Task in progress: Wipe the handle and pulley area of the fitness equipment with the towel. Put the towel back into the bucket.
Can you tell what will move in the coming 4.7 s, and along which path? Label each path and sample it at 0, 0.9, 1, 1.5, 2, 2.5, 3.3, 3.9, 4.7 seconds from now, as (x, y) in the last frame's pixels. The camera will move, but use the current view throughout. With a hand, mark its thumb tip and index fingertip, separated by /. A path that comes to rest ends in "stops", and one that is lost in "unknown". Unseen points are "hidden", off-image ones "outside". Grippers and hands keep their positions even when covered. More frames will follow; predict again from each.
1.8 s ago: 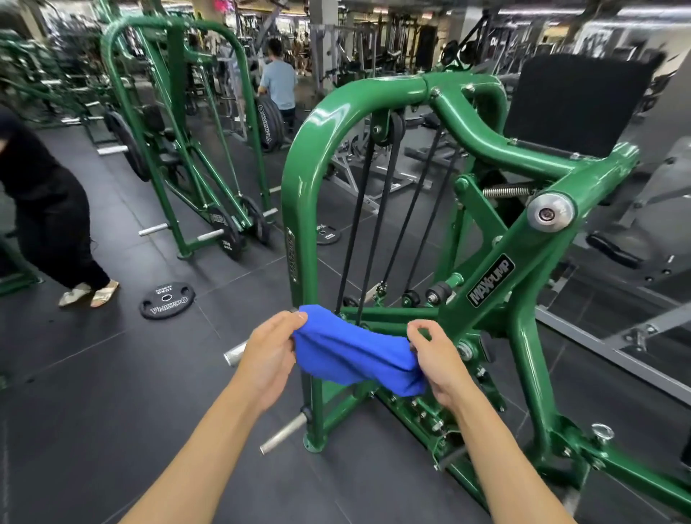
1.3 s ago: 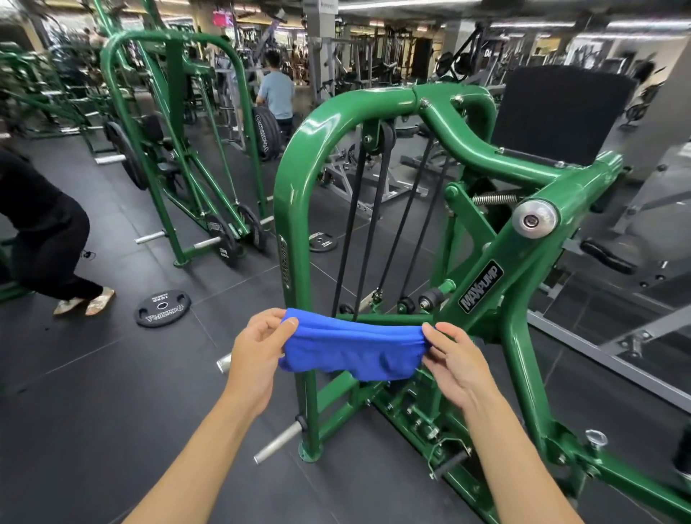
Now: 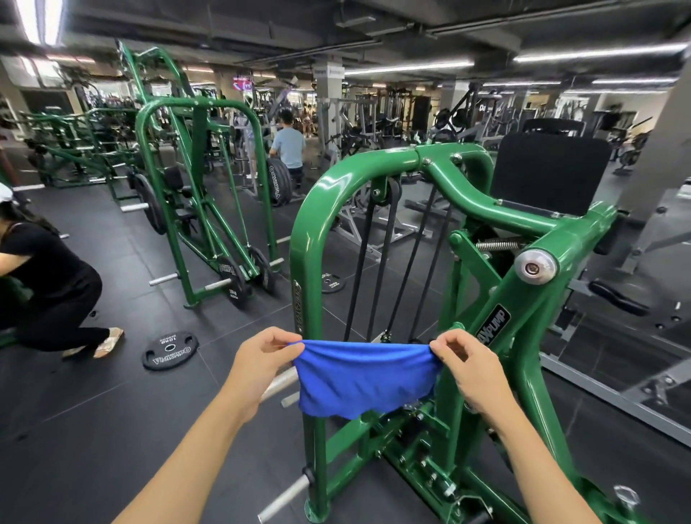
blue towel: (365, 376) (357, 410) (357, 413) (356, 406) (382, 412) (380, 414) (325, 440) outside outside
left hand: (300, 351)/(299, 346) (340, 343)/(338, 347) (351, 345)/(349, 347) (362, 365)/(372, 357) (371, 363)/(373, 347) (352, 397)/(371, 391) (292, 425)/(297, 410) outside outside
right hand: (435, 345)/(437, 353) (391, 343)/(397, 356) (374, 345)/(381, 356) (378, 366)/(370, 354) (381, 354)/(383, 363) (404, 350)/(407, 364) (371, 395)/(371, 411) outside outside

